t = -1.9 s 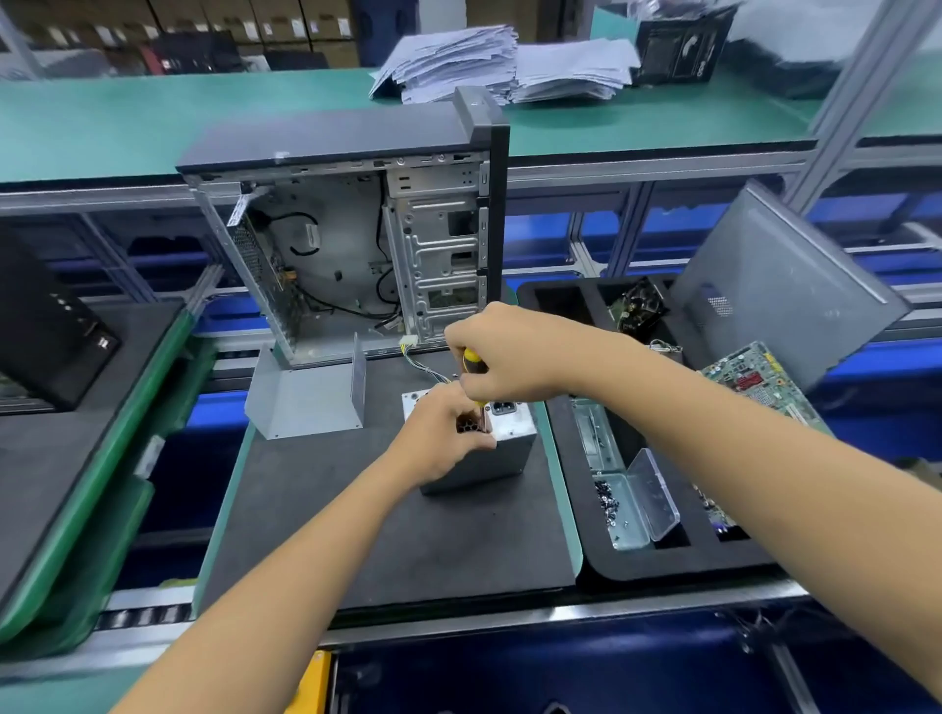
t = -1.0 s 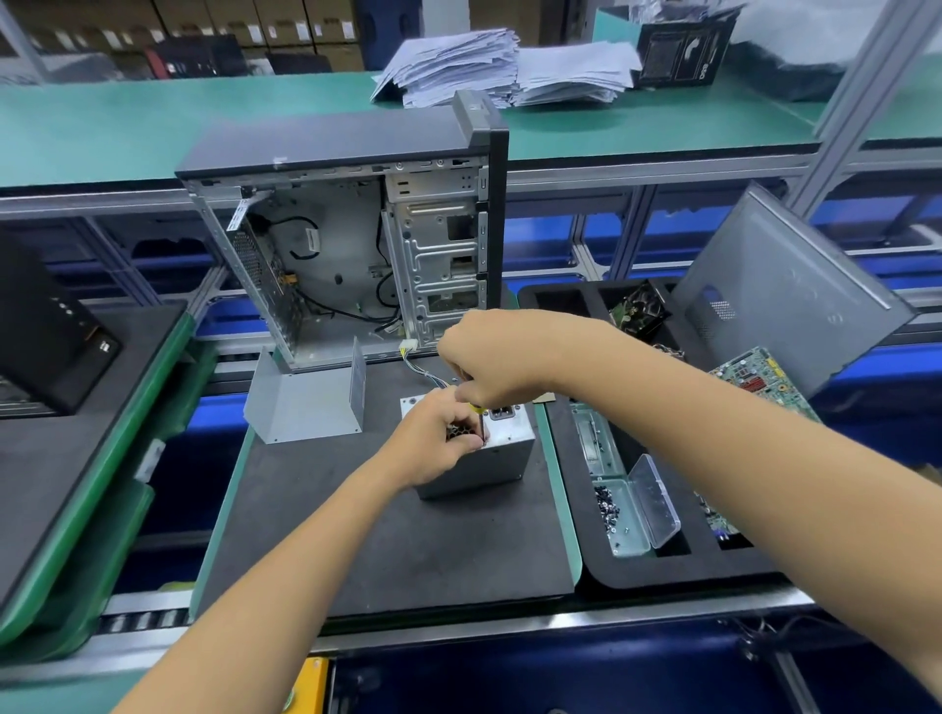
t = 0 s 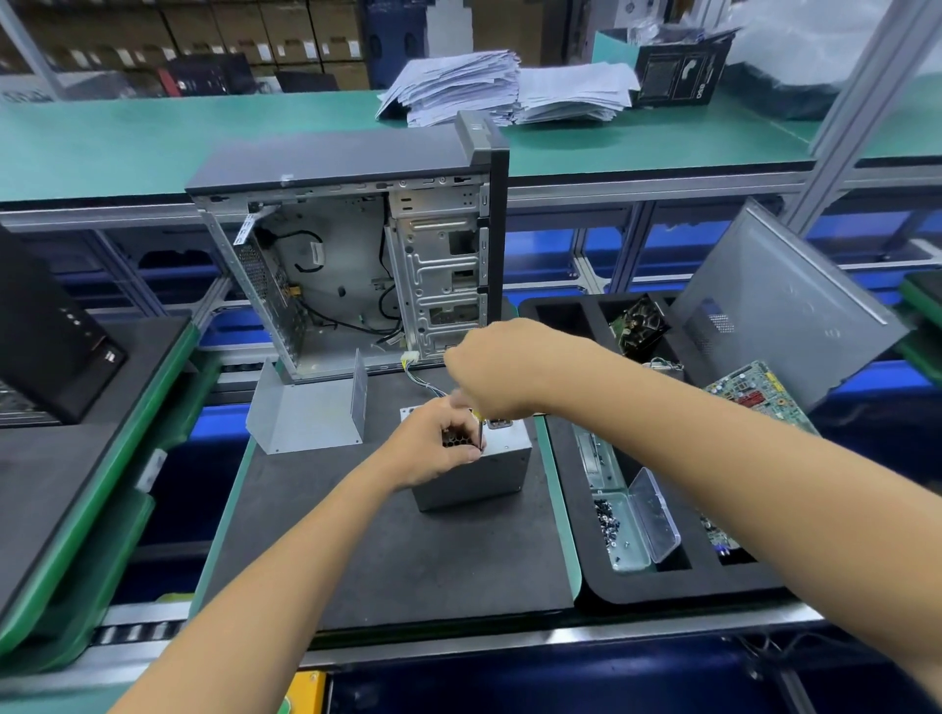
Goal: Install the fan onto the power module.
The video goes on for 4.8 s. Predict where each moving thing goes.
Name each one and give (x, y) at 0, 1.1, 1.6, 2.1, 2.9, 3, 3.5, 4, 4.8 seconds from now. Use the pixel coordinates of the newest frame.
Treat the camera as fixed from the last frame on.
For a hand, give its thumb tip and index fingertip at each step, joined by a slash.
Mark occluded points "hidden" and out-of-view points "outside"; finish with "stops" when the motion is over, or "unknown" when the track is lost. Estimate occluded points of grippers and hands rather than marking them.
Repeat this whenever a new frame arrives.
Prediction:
yellow and black screwdriver: (480, 420) (479, 413) (485, 409) (478, 418) (479, 414) (482, 410) (482, 423) (477, 374) (478, 398)
left hand: (475, 452)/(477, 448) (472, 452)/(475, 447) (473, 454)/(476, 448) (471, 454)/(471, 450) (473, 455)/(475, 450) (474, 454)/(477, 449) (476, 454)/(477, 451) (482, 446)/(481, 437) (478, 461)/(444, 435)
right hand: (462, 380)/(479, 372) (445, 374)/(478, 372) (454, 379)/(494, 371) (455, 392)/(470, 374) (456, 374)/(483, 375) (456, 374)/(490, 370) (467, 390)/(487, 377) (447, 358)/(484, 348) (485, 443)/(501, 410)

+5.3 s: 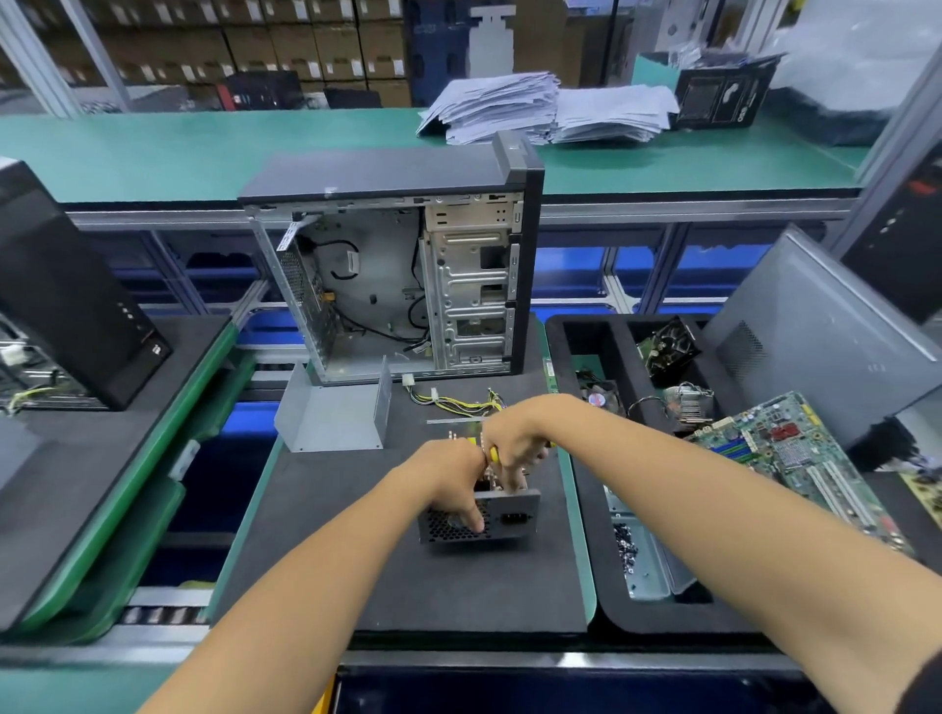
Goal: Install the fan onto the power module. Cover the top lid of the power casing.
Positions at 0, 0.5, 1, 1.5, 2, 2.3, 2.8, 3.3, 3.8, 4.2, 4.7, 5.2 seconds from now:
yellow and black screwdriver: (493, 455) (530, 389) (523, 405) (516, 441) stops
power supply unit with wires: (480, 504) (478, 495) (465, 477) stops
grey U-shaped metal lid: (336, 415) (336, 415) (336, 415) (327, 407) (291, 405) (312, 412) (415, 351) (462, 369) (462, 385) (464, 411) (464, 432) (474, 467)
left hand: (481, 526)/(464, 487) (505, 459)/(472, 462) (393, 376)/(393, 372) (379, 392)/(378, 392) (323, 389)/(312, 385) (322, 385)/(319, 393) (341, 335)/(353, 341) (393, 309)/(447, 336) (429, 335)/(443, 368) (431, 358)/(451, 392) (431, 372)/(436, 411) (437, 414)/(440, 446)
right hand: (512, 485)/(517, 477) (538, 403)/(541, 406) (515, 379)/(527, 390) (511, 399)/(514, 410) (471, 375)/(474, 385) (466, 381)/(467, 388) (457, 311)/(466, 344) (484, 318)/(488, 353) (482, 338)/(488, 372) (485, 361)/(512, 390) (488, 383)/(527, 400) (499, 418)/(536, 437)

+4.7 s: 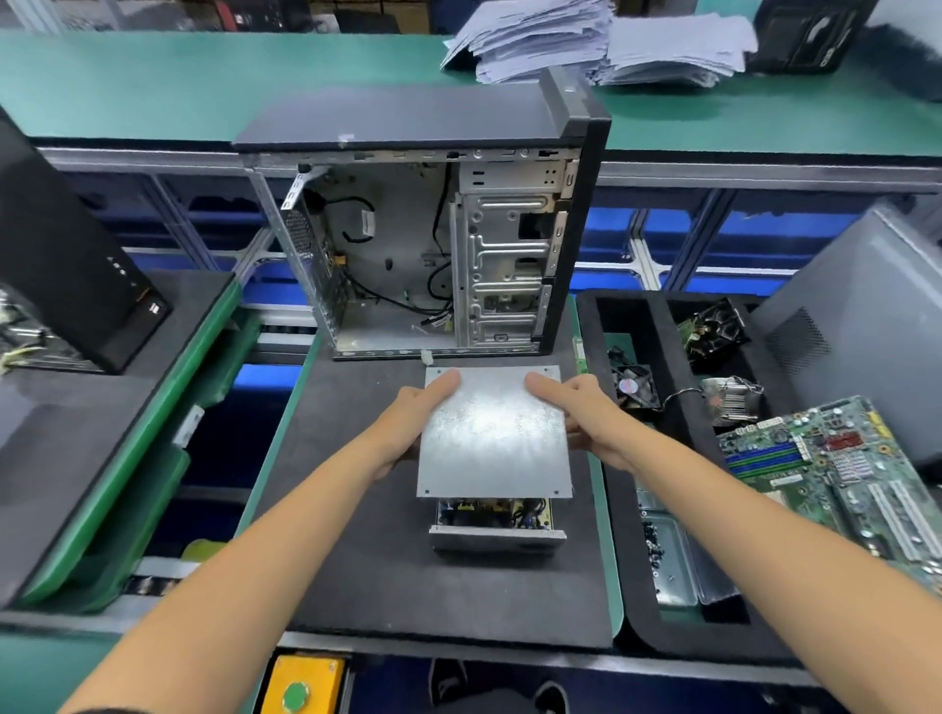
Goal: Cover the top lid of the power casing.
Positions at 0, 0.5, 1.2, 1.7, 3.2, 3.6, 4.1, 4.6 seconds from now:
power supply unit with wires: (496, 523) (496, 523) (496, 523) (496, 523) (500, 489) (502, 495) (501, 492) (500, 487)
grey U-shaped metal lid: (495, 433) (502, 469) (502, 472) (499, 477) (498, 479) (500, 485) (500, 480) (499, 477)
left hand: (461, 365)/(459, 401) (464, 410)/(462, 438) (462, 418)/(462, 454) (458, 428)/(464, 458) (460, 432)/(451, 464) (461, 425)/(465, 468) (459, 415)/(458, 457) (455, 413)/(449, 455)
right hand: (524, 378)/(566, 399) (532, 416)/(572, 438) (533, 424)/(523, 454) (528, 421)/(534, 448) (531, 428)/(546, 467) (523, 423)/(549, 446) (529, 413)/(553, 439) (526, 410)/(547, 440)

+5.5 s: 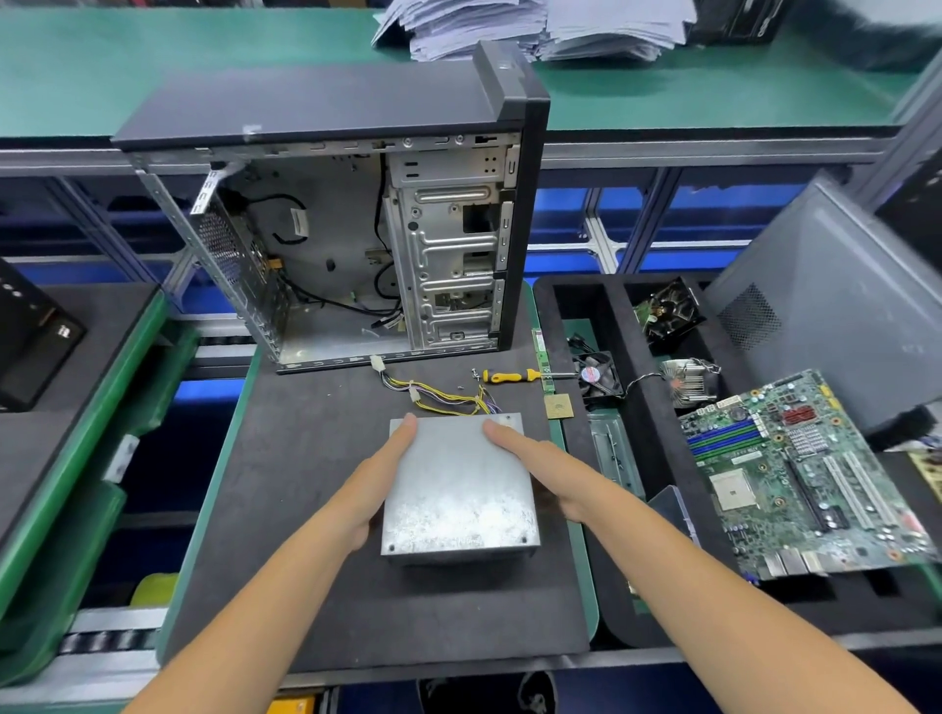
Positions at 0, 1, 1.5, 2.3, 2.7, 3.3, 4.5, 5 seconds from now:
left hand: (421, 417)/(439, 454) (424, 426)/(440, 453) (425, 423)/(439, 456) (416, 422)/(417, 475) (415, 425)/(418, 475) (415, 422)/(403, 469) (415, 432)/(410, 477) (407, 431)/(408, 481)
right hand: (483, 421)/(492, 447) (480, 427)/(486, 465) (483, 423)/(504, 453) (483, 423)/(513, 444) (484, 426)/(516, 444) (475, 431)/(497, 454) (478, 436)/(515, 449) (472, 440)/(510, 449)

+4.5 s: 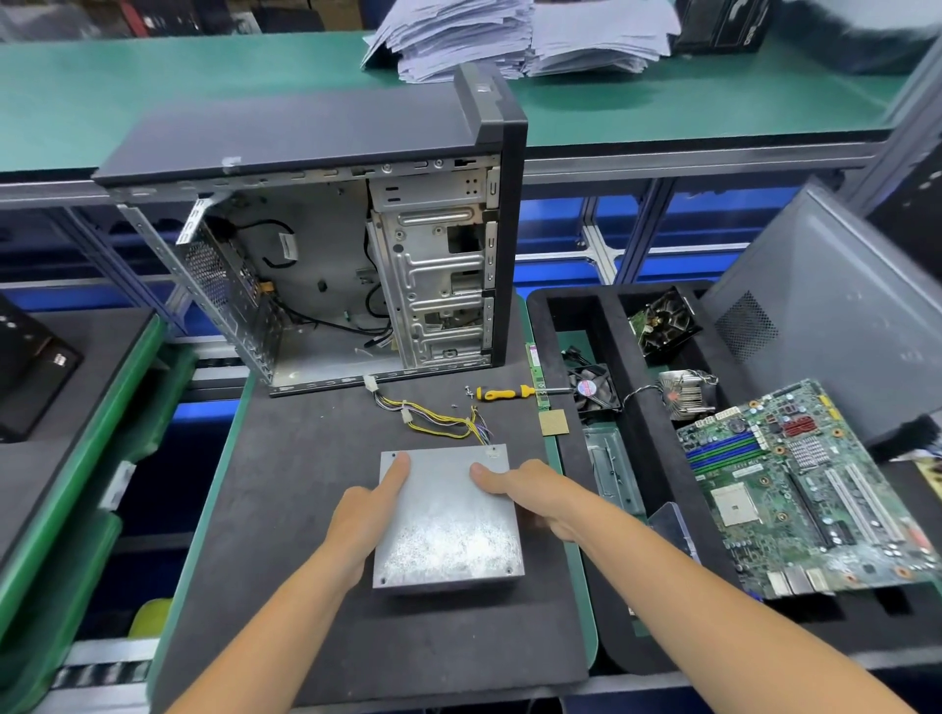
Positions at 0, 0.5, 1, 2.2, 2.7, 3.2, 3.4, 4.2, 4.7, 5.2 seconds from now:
power supply unit with wires: (447, 527) (446, 527) (447, 525) (409, 478) (419, 460) (427, 467) (427, 466) (430, 473) (418, 473) (417, 472)
grey U-shaped metal lid: (447, 515) (446, 515) (447, 513) (420, 467) (425, 481) (435, 488) (437, 487) (436, 499) (420, 505) (419, 505)
left hand: (404, 456)/(402, 500) (397, 455)/(400, 505) (397, 456)/(386, 496) (416, 429)/(380, 425) (447, 424)/(420, 383) (417, 412)/(417, 427) (421, 421)/(421, 425) (464, 486)/(433, 409) (445, 499)/(424, 409) (436, 495)/(410, 426)
right hand: (468, 459)/(509, 468) (463, 462)/(504, 469) (471, 522)/(493, 532) (457, 442)/(494, 473) (418, 386)/(428, 391) (426, 388)/(430, 407) (429, 398)/(427, 406) (426, 395)/(432, 402) (460, 490)/(450, 412) (456, 489)/(450, 412)

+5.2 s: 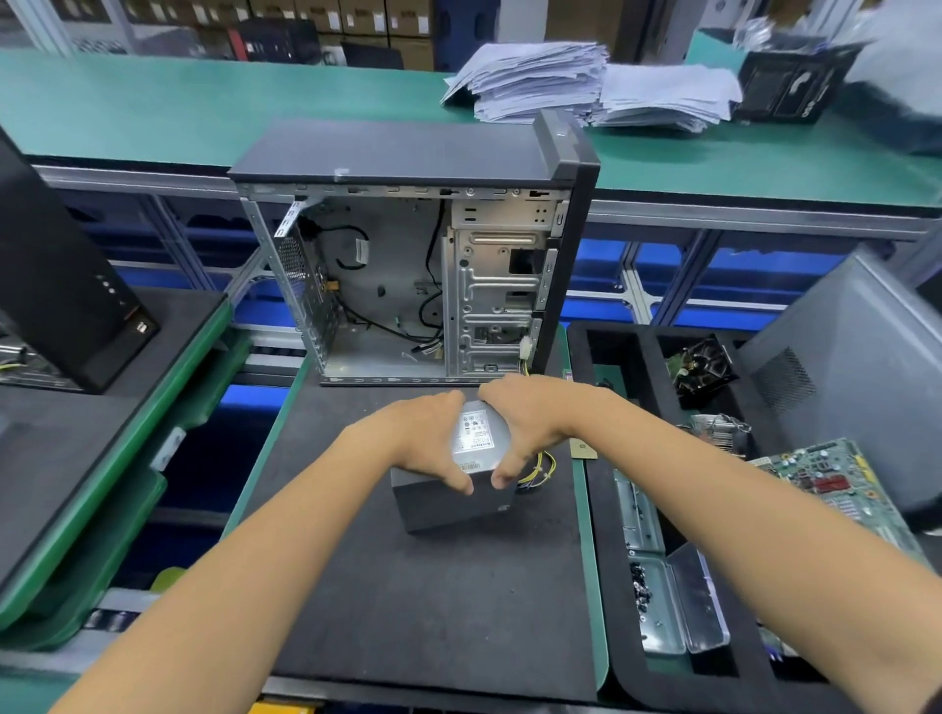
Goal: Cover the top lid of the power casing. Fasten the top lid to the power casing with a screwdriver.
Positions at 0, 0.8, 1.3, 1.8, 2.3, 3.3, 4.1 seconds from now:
yellow and black screwdriver: (558, 395) (558, 395) (558, 395) (558, 395) (558, 395) (558, 395) (546, 354)
power supply unit with wires: (455, 468) (456, 463) (452, 454) (440, 483) (427, 495) (470, 501) (470, 501)
grey U-shaped metal lid: (453, 499) (453, 493) (452, 479) (440, 474) (428, 481) (472, 489) (472, 489)
left hand: (472, 489)/(454, 424) (500, 477)/(477, 408) (468, 471)/(443, 409) (429, 446)/(427, 463) (410, 448)/(392, 477) (454, 409)/(455, 418) (482, 428)/(482, 423)
right hand: (493, 486)/(493, 416) (503, 473)/(496, 401) (500, 460)/(490, 396) (465, 397)/(489, 419) (458, 438)/(515, 447) (577, 394)/(582, 395) (555, 412)/(559, 406)

